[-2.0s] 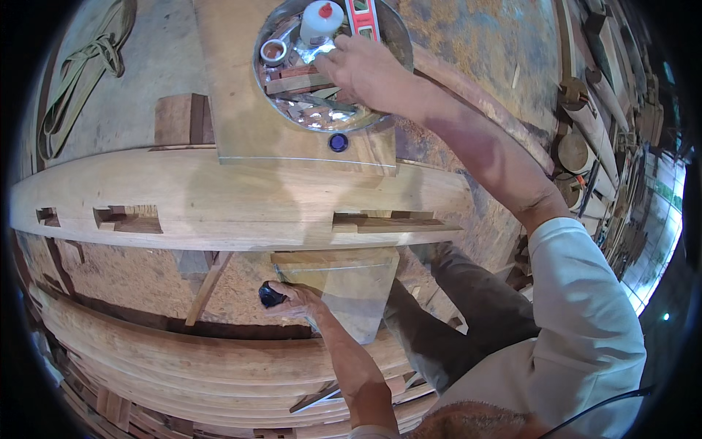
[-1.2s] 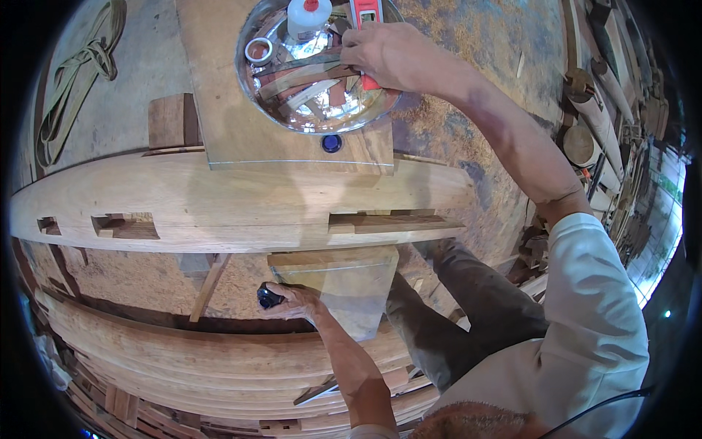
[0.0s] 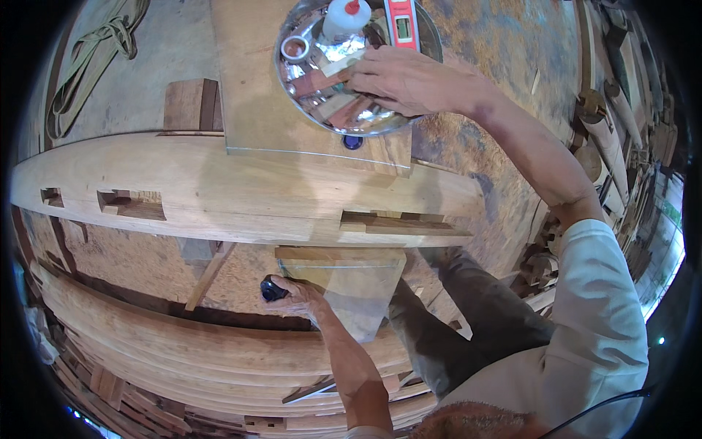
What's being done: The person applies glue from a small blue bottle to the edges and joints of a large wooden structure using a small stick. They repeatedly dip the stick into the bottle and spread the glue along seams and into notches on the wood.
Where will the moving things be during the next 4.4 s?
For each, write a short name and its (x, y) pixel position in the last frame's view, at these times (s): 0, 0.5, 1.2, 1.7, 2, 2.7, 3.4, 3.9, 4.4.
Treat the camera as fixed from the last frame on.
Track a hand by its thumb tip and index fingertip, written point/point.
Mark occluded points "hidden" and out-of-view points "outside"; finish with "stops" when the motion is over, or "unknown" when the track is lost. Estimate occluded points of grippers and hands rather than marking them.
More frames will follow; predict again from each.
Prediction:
short white pipe fitting: (294, 48) (294, 48) (294, 48) (294, 48) (294, 48) (298, 69) (357, 58) stops
bunch of wooden strips and wedges: (332, 86) (351, 82) (349, 104) (337, 116) stops
right hand: (375, 103)/(350, 85) (406, 125)/(396, 109) (379, 101)/(370, 94) (368, 84)/(364, 77) (358, 85)/(354, 76) (326, 90)/(332, 76) (375, 80)/(367, 66) (319, 88)/(310, 63) (317, 71)/(302, 56)

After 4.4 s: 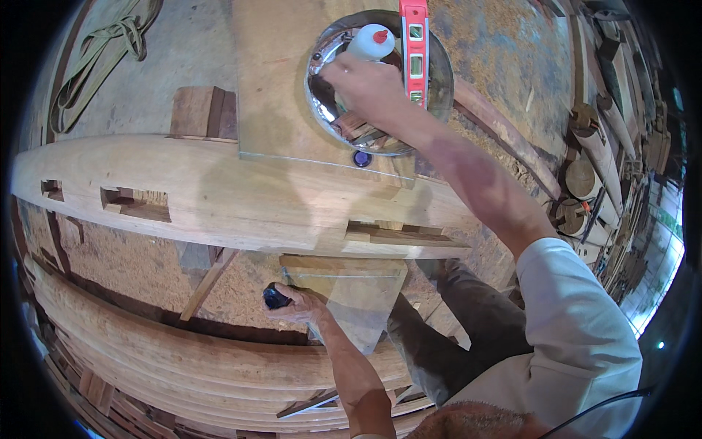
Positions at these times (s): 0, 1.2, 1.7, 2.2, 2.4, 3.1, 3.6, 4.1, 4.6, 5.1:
small blue bottle: (276, 296) (283, 286) (293, 271) (288, 288) (290, 286) (291, 285) (293, 282) (288, 282) (278, 295) (275, 293)
small flat stick with purple end: hidden (376, 183) (246, 238) (272, 250) (273, 249) hidden hidden (240, 208) (232, 221) (229, 214)
left hand: (279, 283)/(266, 300) (288, 273)/(273, 290) (300, 263)/(283, 275) (291, 274)/(274, 291) (292, 272)/(275, 289) (295, 270)/(274, 289) (297, 270)/(278, 287) (291, 270)/(274, 285) (278, 280)/(267, 299) (279, 279)/(266, 298)
right hand: (338, 84)/(326, 69) (375, 184)/(370, 172) (245, 250)/(246, 240) (270, 247)/(269, 245) (272, 246)/(271, 245) (273, 250)/(275, 248) (262, 249)/(261, 248) (251, 202)/(249, 201) (251, 219)/(237, 215) (247, 219)/(236, 213)

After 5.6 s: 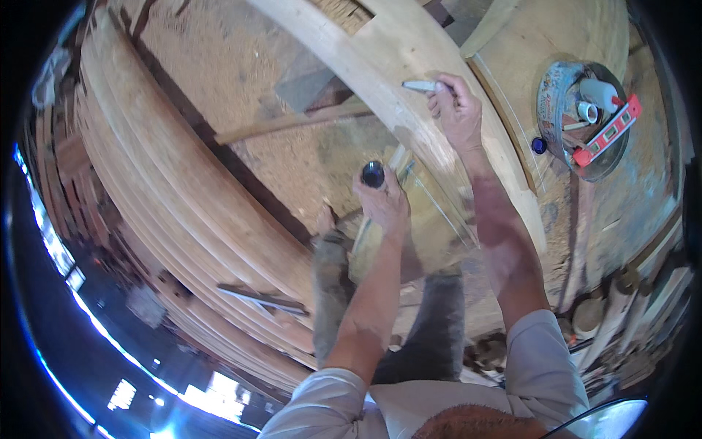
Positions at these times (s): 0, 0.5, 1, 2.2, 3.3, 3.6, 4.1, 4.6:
small blue bottle: (373, 175) (378, 173) (375, 90) (351, 190) (352, 187) (356, 183) (350, 172) (322, 154)
small flat stick with purple end: (424, 86) (428, 84) (492, 156) hidden hidden hidden (386, 131) (347, 161)
left hand: (388, 168)/(358, 171) (393, 167)/(364, 169) (397, 94)/(366, 74) (366, 194)/(344, 178) (367, 192)/(347, 176) (371, 189)/(351, 172) (362, 175)/(342, 160) (337, 156)/(312, 143)
right hand: (435, 85)/(429, 78) (442, 82)/(436, 74) (499, 167)/(500, 161) (404, 146)/(412, 138) (401, 147)/(412, 143) (396, 147)/(405, 140) (402, 143)/(393, 130) (357, 171)/(356, 157)

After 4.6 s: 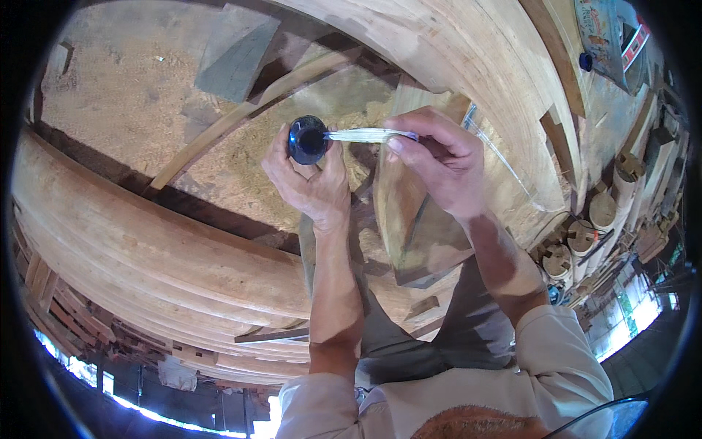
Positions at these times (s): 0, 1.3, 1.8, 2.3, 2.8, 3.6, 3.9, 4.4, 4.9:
small blue bottle: (308, 140) (310, 148) (315, 170) (252, 181) (276, 190) (295, 209) (314, 201) (328, 193) (330, 187)
small flat stick with purple end: (370, 135) (445, 105) (435, 90) (290, 212) (380, 187) hidden hidden hidden hidden
left hand: (331, 134)/(286, 128) (333, 138)/(290, 134) (325, 164)/(286, 155) (273, 162)/(229, 181) (292, 173)/(248, 186) (312, 192)/(272, 202) (335, 187)/(290, 193) (344, 180)/(304, 182) (351, 175)/(308, 175)
right hand: (393, 147)/(384, 123) (461, 121)/(465, 110) (445, 114)/(445, 97) (331, 213)/(310, 211) (396, 194)/(383, 183) (413, 91)/(404, 75) (433, 92)/(422, 79) (434, 90)/(439, 84) (420, 89)/(434, 80)

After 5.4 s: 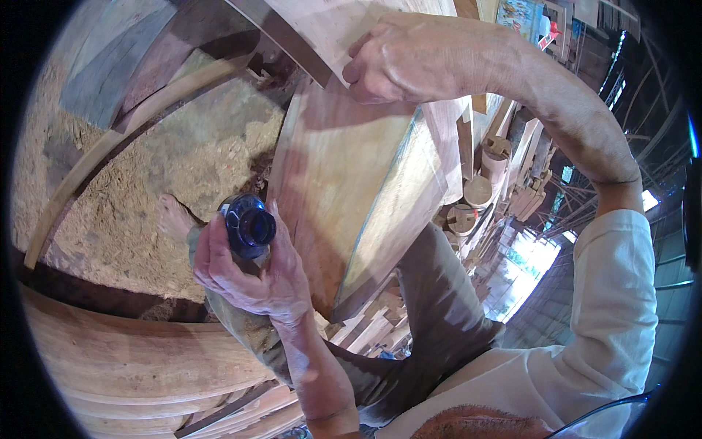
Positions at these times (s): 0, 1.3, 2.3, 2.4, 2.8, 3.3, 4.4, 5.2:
small blue bottle: (248, 226) (366, 188) (311, 173) (315, 174) (319, 173) (323, 155) (368, 260) (376, 261)
small flat stick with purple end: hidden (443, 55) (441, 159) (434, 161) (431, 160) (434, 152) (426, 189) (423, 185)
left hand: (264, 207)/(219, 214) (370, 184)/(360, 163) (324, 165)/(291, 161) (326, 165)/(297, 159) (337, 161)/(295, 164) (348, 143)/(295, 147) (383, 238)/(355, 254) (394, 240)/(364, 254)
right hand: (370, 87)/(382, 80) (449, 60)/(445, 54) (444, 168)/(443, 162) (438, 169)/(440, 163) (435, 170)/(434, 161) (431, 166)/(441, 156) (424, 193)/(423, 189) (421, 183)/(423, 175)

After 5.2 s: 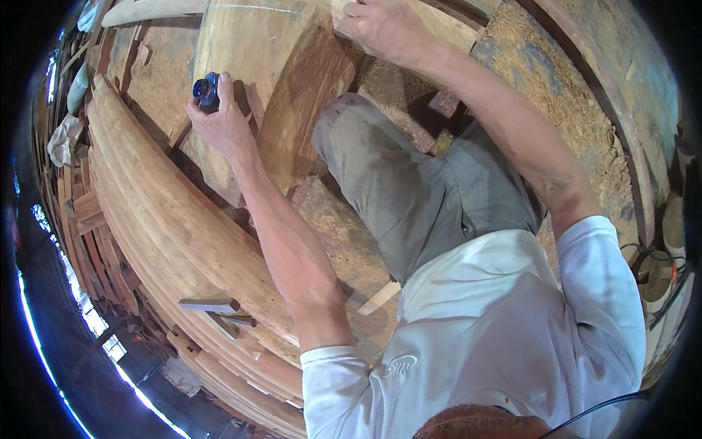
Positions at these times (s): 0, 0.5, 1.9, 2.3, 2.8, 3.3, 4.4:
small blue bottle: (207, 93) (210, 94) (261, 110) (225, 93) (241, 82) (332, 77) (240, 29)
small flat stick with purple end: (350, 34) (351, 33) (468, 46) outside outside (466, 65) outside
left hand: (225, 75)/(208, 91) (226, 76)/(210, 91) (282, 99)/(250, 98) (245, 74)/(218, 89) (260, 70)/(228, 74) (353, 77)/(315, 65) (256, 21)/(234, 24)
right hand: (353, 36)/(347, 25) (358, 25)/(363, 25) (488, 59)/(482, 43) outside outside (492, 74)/(485, 58) unknown

